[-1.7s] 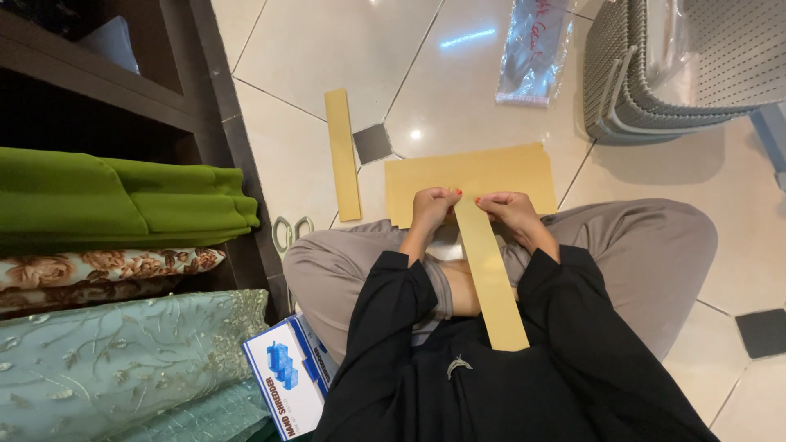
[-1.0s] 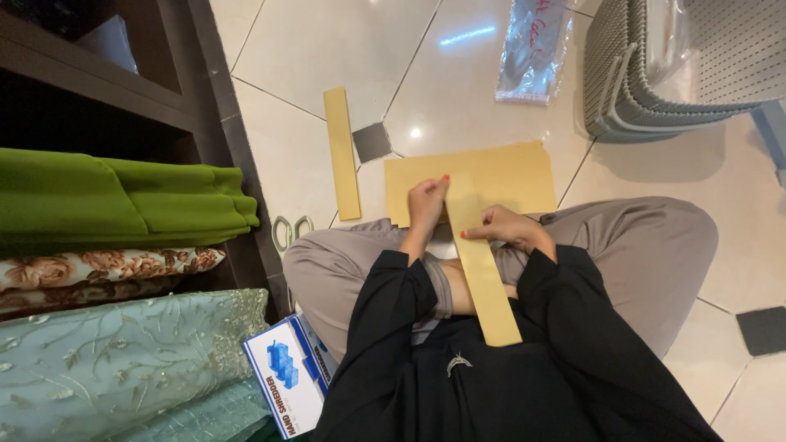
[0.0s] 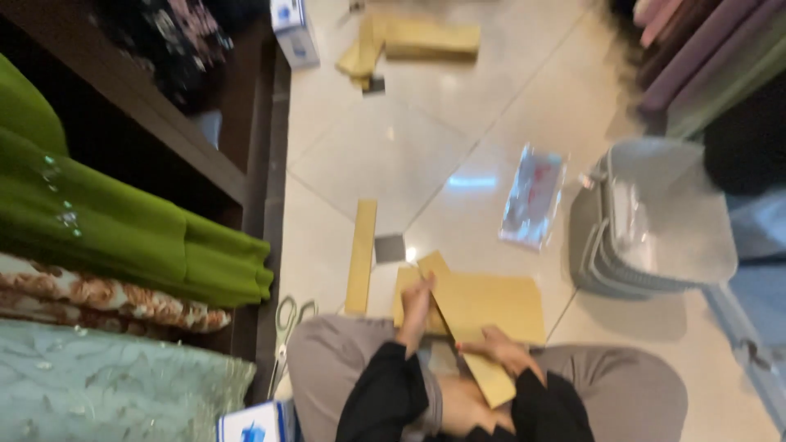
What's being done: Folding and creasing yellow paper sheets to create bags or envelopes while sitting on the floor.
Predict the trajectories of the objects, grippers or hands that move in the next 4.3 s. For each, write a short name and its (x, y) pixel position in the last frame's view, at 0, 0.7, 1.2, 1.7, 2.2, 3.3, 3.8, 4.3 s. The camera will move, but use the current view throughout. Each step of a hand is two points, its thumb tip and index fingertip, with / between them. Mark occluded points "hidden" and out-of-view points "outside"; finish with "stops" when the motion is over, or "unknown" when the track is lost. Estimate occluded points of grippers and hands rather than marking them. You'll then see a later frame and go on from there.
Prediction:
folded yellow paper strip: (464, 327) (414, 286) (461, 323) (445, 329) (497, 292) (482, 313) (442, 245) (528, 298)
left hand: (432, 274)/(429, 292) (397, 273)/(401, 280) (453, 288)/(440, 311) (418, 276)/(424, 293) (431, 284)/(425, 290) (424, 345)/(419, 350) (402, 314)/(403, 299) (457, 341)/(470, 330)
right hand: (456, 345)/(463, 345) (483, 345)/(481, 345) (453, 346)/(463, 352) (452, 391)/(456, 388) (567, 309)/(570, 310) (554, 297)/(552, 307) (535, 304)/(527, 300) (545, 302)/(521, 296)

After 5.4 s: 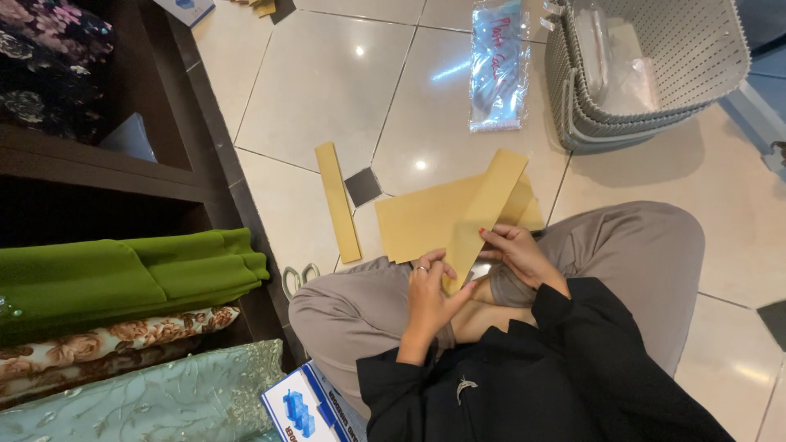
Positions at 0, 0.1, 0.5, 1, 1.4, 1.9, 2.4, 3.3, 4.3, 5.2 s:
folded yellow paper strip: (483, 220) (482, 220) (484, 215) (339, 169) (352, 202) stops
left hand: (474, 285)/(450, 279) (474, 283)/(450, 278) (475, 272)/(453, 260) (352, 215)/(338, 219) (425, 241)/(417, 220) (444, 258)/(441, 233) (439, 234)/(433, 237) (452, 224)/(445, 202) (472, 236)/(464, 233) (458, 215)/(447, 218)
right hand: (478, 231)/(473, 231) (478, 233)/(471, 234) (481, 234)/(475, 236) (485, 224)/(476, 223) (471, 245)/(465, 228) (476, 245)/(466, 235) (481, 233)/(482, 230) (481, 223)/(478, 216) (476, 238)/(480, 231) (465, 219)/(477, 211)

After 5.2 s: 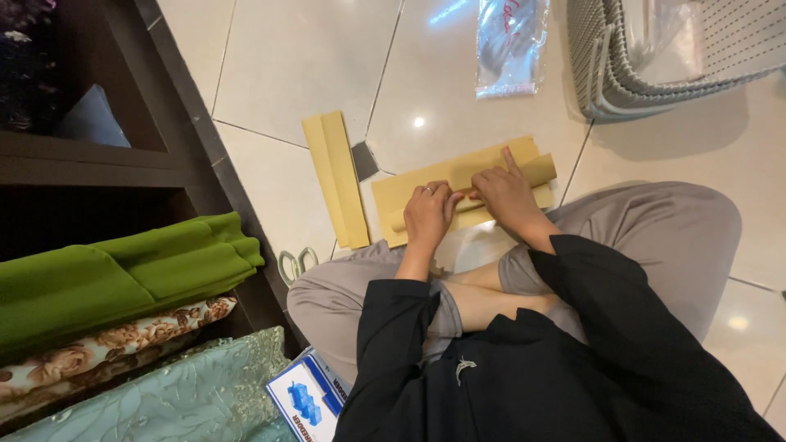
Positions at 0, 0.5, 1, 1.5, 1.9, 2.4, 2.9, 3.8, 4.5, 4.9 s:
yellow paper sheet: (468, 187) (468, 188) (469, 191) (427, 175) (469, 201) (471, 198) (472, 200) (471, 201) (478, 196) (479, 196)
left hand: (461, 196)/(449, 198) (459, 190)/(451, 190) (465, 214)/(468, 179) (432, 208)/(418, 180) (462, 214)/(464, 206) (463, 209)/(453, 190) (460, 210)/(451, 189) (456, 209)/(447, 187) (472, 230)/(464, 206) (484, 237)/(463, 204)
right hand: (468, 198)/(481, 188) (469, 196)/(479, 189) (471, 181)/(478, 182) (504, 193)/(501, 183) (473, 204)/(473, 198) (478, 208)/(490, 186) (478, 209)/(481, 198) (476, 212)/(479, 201) (485, 200)/(489, 193) (487, 200)/(492, 192)

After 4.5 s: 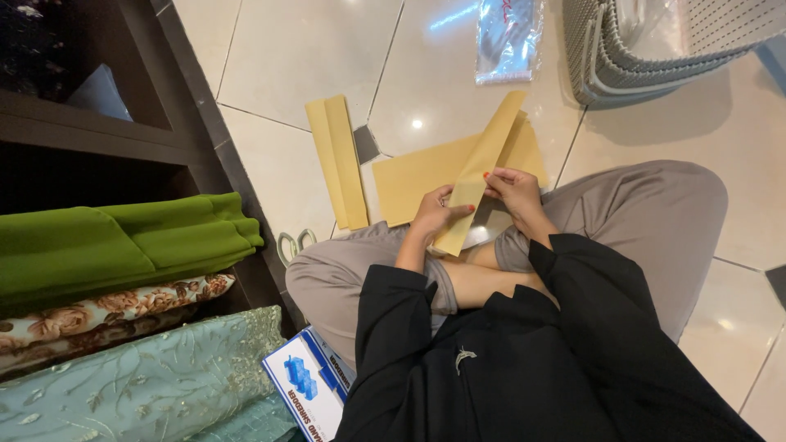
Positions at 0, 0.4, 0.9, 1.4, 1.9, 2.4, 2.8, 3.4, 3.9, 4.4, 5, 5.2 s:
left hand: (472, 207)/(464, 186) (484, 209)/(463, 181) (482, 217)/(463, 184) (478, 209)/(472, 192) (475, 210)/(473, 198) (474, 210)/(472, 199) (477, 215)/(475, 204) (478, 221)/(478, 210) (479, 221)/(478, 211) (475, 225)/(475, 212) (438, 180)/(437, 166) (468, 189)/(467, 178)
right hand: (485, 177)/(488, 172) (487, 177)/(491, 171) (484, 179)/(488, 170) (485, 179)/(488, 170) (484, 178)/(485, 170) (483, 178)/(485, 170) (488, 169)/(487, 168) (510, 154)/(510, 157) (510, 154)/(510, 157) (521, 151)/(520, 152) (504, 170)/(507, 169) (505, 171)/(507, 169)

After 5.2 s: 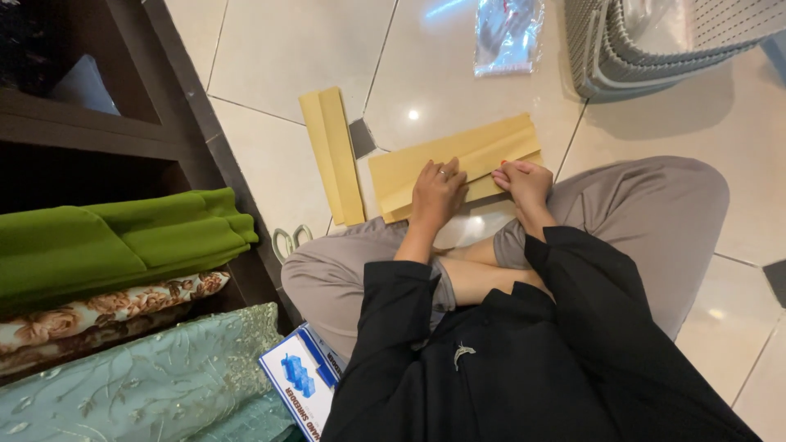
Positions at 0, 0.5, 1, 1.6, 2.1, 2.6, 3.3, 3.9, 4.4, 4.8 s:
left hand: (466, 185)/(465, 174) (459, 188)/(457, 177) (459, 187)/(448, 161) (459, 189)/(448, 163) (458, 189)/(457, 171) (453, 189)/(459, 174) (452, 190)/(459, 175) (454, 193)/(458, 176) (459, 185)/(452, 167) (459, 185)/(450, 166)

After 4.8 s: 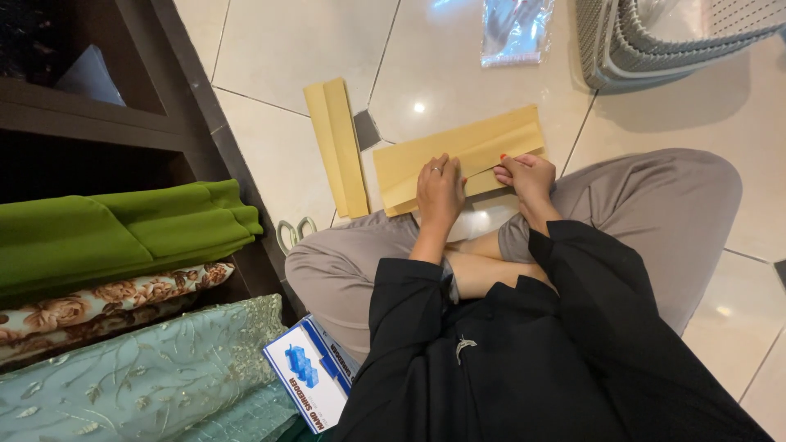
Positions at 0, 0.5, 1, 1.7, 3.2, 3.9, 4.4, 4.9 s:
left hand: (464, 178)/(455, 159) (464, 180)/(455, 155) (456, 184)/(457, 159) (458, 182)/(457, 162) (477, 171)/(470, 149) (475, 169)/(436, 151) (451, 169)/(406, 159) (424, 176)/(380, 178)
right hand: (504, 158)/(508, 159) (505, 157)/(509, 160) (505, 155)/(510, 158) (459, 178)/(455, 157) (493, 172)/(483, 141) (480, 171)/(474, 143) stops

